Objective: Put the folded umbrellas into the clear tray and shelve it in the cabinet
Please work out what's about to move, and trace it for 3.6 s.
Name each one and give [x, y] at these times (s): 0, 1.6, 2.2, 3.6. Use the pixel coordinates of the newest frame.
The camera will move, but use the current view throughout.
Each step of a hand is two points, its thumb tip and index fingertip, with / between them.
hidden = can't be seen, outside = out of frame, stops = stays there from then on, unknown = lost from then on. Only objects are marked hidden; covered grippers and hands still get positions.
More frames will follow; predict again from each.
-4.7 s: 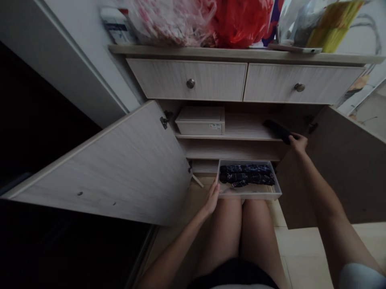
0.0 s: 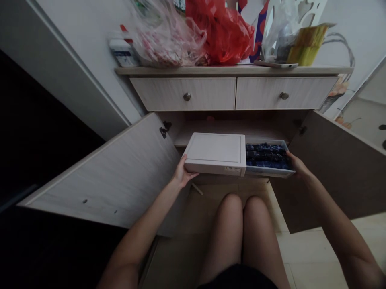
white storage box: [216, 153] [235, 135] [235, 134] [232, 126]
left hand: [186, 155]/[190, 156] [220, 137]/[215, 140] [228, 157]/[223, 146] [231, 137]/[223, 130]

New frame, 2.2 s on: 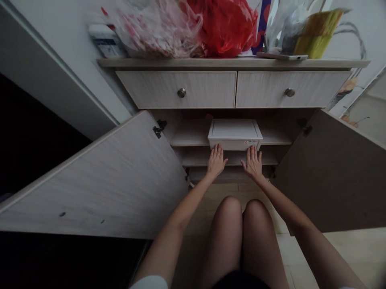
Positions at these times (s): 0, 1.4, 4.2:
white storage box: [235, 134] [232, 125] [232, 124]
left-hinged wood-grain cabinet door: [109, 183] [109, 183] [170, 172]
right-hinged wood-grain cabinet door: [338, 177] [338, 177] [309, 169]
left hand: [227, 158]/[223, 146] [231, 137]/[222, 129] [168, 205]/[166, 202]
right hand: [242, 160]/[248, 147] [236, 136]/[244, 130] [334, 204]/[325, 210]

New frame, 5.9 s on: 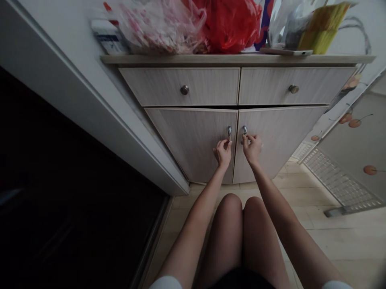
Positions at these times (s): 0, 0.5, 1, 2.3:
left hand: [230, 142]/[230, 142] [231, 138]/[230, 138] [231, 136]/[230, 136] [226, 135]/[226, 133]

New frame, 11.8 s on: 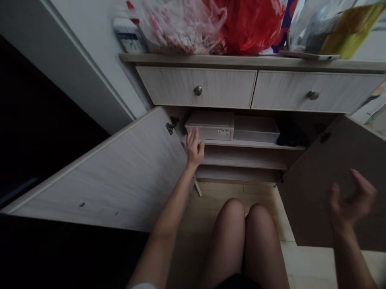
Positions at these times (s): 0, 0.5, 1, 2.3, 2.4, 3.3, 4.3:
left-hinged wood-grain cabinet door: [118, 177] [128, 181] [175, 174] [206, 148] stops
right-hinged wood-grain cabinet door: [335, 183] [334, 183] [333, 184] [288, 152] stops
left hand: [201, 140]/[196, 129] [55, 223]/[86, 191] [163, 207]/[161, 201] [239, 144]/[239, 143] [239, 142]/[239, 141] [241, 136]/[240, 136] [237, 131]/[234, 146]

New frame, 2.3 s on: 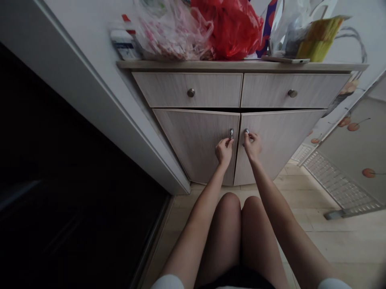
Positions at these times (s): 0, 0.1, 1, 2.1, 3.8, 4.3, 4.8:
left-hinged wood-grain cabinet door: [201, 146] [200, 145] [200, 144] [199, 144] [155, 176] [133, 180] [128, 177]
right-hinged wood-grain cabinet door: [276, 145] [276, 144] [275, 144] [276, 144] [331, 177] [338, 178] [349, 178]
left hand: [232, 140]/[231, 140] [232, 139]/[231, 138] [233, 133]/[232, 134] [228, 128]/[227, 143] [106, 215]/[141, 190] [52, 219]/[104, 186] [168, 166]/[165, 158]
right hand: [247, 132]/[245, 135] [246, 130]/[244, 133] [244, 125]/[242, 130] [251, 128]/[248, 140] outside/[357, 182] unknown

